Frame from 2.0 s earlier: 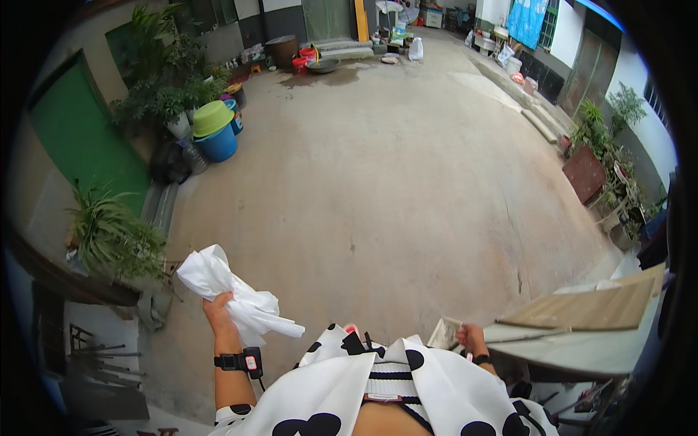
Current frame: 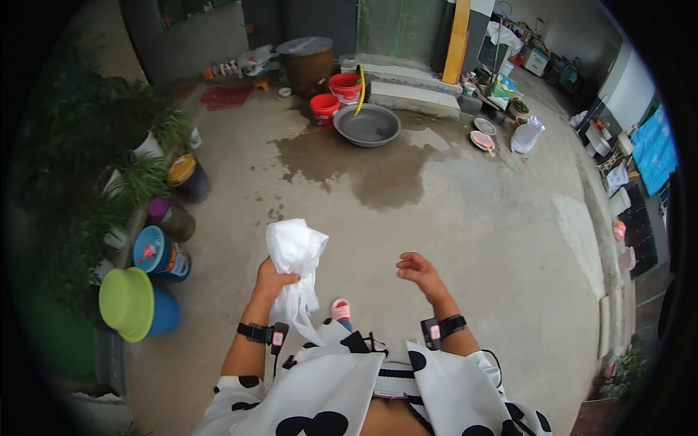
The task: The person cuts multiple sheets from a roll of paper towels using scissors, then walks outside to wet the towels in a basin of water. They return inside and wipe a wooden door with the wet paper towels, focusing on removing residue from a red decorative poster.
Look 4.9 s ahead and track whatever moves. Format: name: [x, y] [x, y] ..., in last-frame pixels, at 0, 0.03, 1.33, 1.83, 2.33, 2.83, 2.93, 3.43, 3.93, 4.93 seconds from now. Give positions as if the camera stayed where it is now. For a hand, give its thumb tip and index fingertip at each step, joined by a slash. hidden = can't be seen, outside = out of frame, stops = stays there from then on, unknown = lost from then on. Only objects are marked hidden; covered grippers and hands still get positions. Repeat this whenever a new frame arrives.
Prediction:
bundle of white paper towels: [294, 256] [309, 242] [393, 109] [367, 111] [369, 141] [362, 141] [362, 146] [363, 131] [366, 100] [371, 88]
left hand: [299, 286]/[295, 260] [311, 268]/[308, 243] [326, 108]/[323, 107] [312, 138]/[310, 137] [314, 154]/[312, 155] [320, 149]/[319, 150] [321, 149]/[320, 150] [350, 127]/[349, 133] [359, 95]/[364, 99] [372, 86]/[371, 84]
right hand: [404, 280]/[405, 265] [401, 269]/[402, 250] [399, 107]/[401, 107] [370, 120]/[366, 115] [363, 151]/[361, 150] [363, 138]/[369, 132] [363, 148]/[367, 140] [367, 131]/[367, 130] [369, 97]/[367, 97] [372, 87]/[368, 89]

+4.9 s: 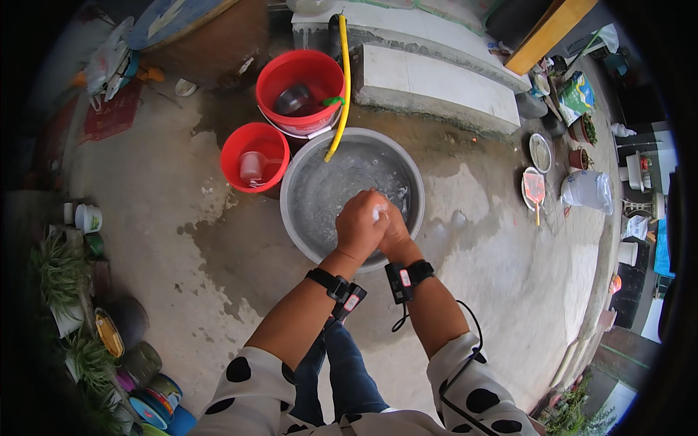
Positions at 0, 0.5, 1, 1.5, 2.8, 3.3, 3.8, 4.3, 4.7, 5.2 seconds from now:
bundle of white paper towels: [377, 214] [373, 208] [367, 201] [461, 270] hidden [225, 371] outside outside stops
left hand: [381, 211]/[379, 202] [409, 216]/[415, 214] [364, 180]/[358, 176] [465, 276]/[472, 262] [456, 249]/[457, 242] [263, 426]/[265, 429] outside outside outside outside
right hand: [379, 192]/[366, 198] [372, 211]/[369, 215] [380, 177]/[379, 188] [425, 194]/[398, 205] [403, 219]/[401, 229] [189, 300]/[193, 311] outside outside outside outside

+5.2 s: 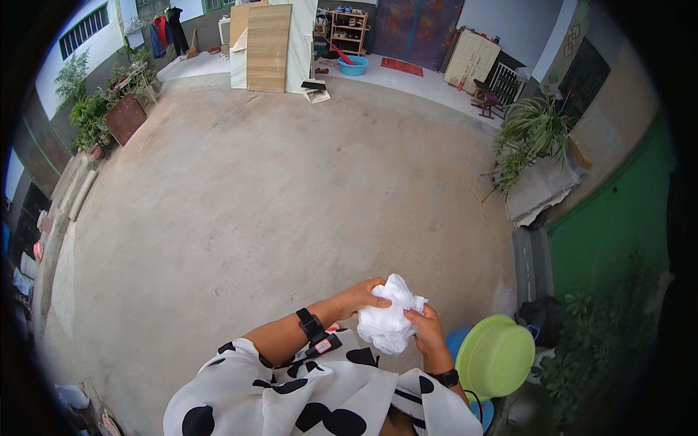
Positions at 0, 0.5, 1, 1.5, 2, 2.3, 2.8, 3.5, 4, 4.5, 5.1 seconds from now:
bundle of white paper towels: [389, 314] [431, 177] [406, 101] [419, 62] [419, 47] [429, 47] [443, 43] [425, 25] [420, 20] [415, 11] [396, 1]
purple goldfish door curtain: [414, 29] [414, 29] [414, 29] [414, 29] [414, 29] [414, 29] [414, 29] [414, 29] [414, 29] [419, 6] [438, 19]
left hand: [392, 304]/[395, 291] [423, 161]/[426, 161] [395, 96]/[398, 102] [413, 57]/[421, 61] [403, 45]/[411, 47] [416, 50]/[422, 54] [436, 40]/[439, 43] [424, 23]/[423, 22] [419, 20]/[420, 19] [414, 12]/[414, 11] [398, 3]/[396, 1]
right hand: [404, 312]/[403, 302] [448, 174]/[443, 171] [415, 97]/[409, 96] [453, 69]/[449, 67] [433, 46]/[430, 45] [438, 39]/[435, 39] [460, 46]/[459, 46] [435, 29]/[433, 30] [424, 21]/[422, 20] [422, 12]/[422, 12] [436, 20]/[439, 20]

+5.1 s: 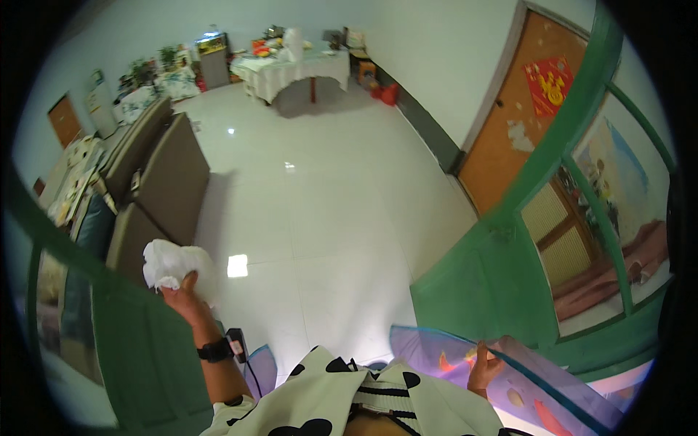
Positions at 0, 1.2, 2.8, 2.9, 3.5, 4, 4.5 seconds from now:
bundle of white paper towels: [174, 265] [365, 117] [366, 71] [366, 72] [353, 62] [331, 53] [312, 67]
white paper towel sheet: hidden [404, 118] [393, 47] [391, 46] [368, 33] [354, 31] [351, 33]
left hand: [193, 275]/[174, 262] [360, 115]/[364, 112] [356, 69]/[360, 71] [357, 69]/[362, 71] [352, 61]/[354, 63] [333, 53]/[332, 52] [307, 65]/[301, 67]
right hand: [482, 345]/[493, 338] [418, 118]/[417, 121] [404, 40]/[402, 42] [400, 39]/[399, 41] [376, 27]/[371, 28] [366, 22]/[362, 22] [360, 24]/[357, 25]

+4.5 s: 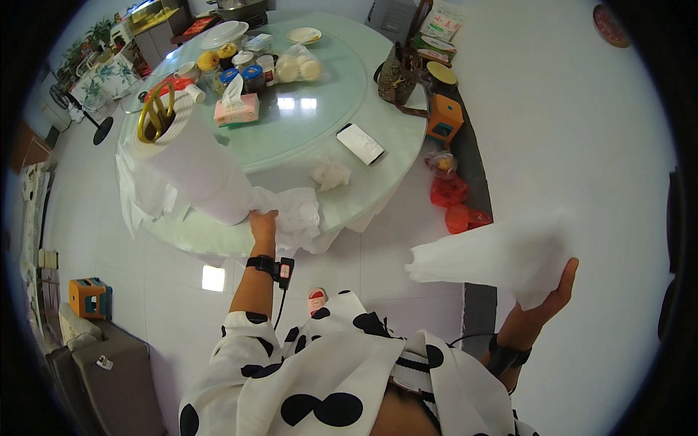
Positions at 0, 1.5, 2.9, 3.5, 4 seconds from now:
white paper towel sheet: [502, 257] outside hidden hidden hidden
left hand: [273, 214]/[258, 208] outside outside outside outside
right hand: [576, 261]/[559, 232] outside unknown

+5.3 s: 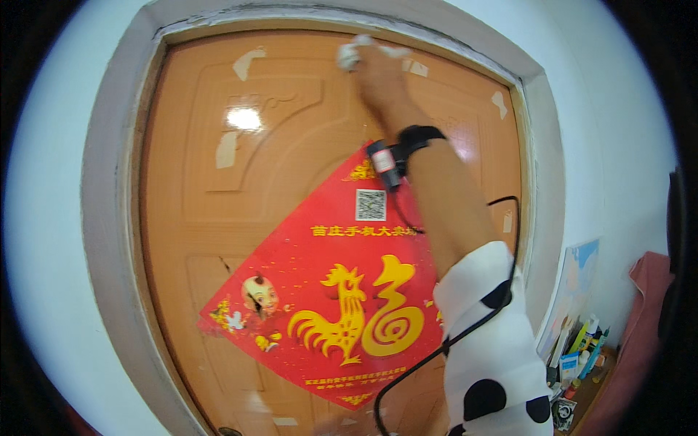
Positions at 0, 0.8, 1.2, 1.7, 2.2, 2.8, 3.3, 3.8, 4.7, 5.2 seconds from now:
white paper towel sheet: [358, 52] [308, 127] [472, 185] [477, 229] [484, 307] [458, 379] [329, 422] [312, 400] [232, 428] [202, 396]
right hand: [361, 62]/[358, 55] [328, 145]/[319, 133] [477, 205]/[474, 187] [474, 244]/[472, 224] [472, 322]/[471, 309] [458, 386]/[463, 374] [335, 428]/[336, 423] [322, 410]/[319, 405] [242, 427]/[241, 424] [210, 395]/[206, 390]

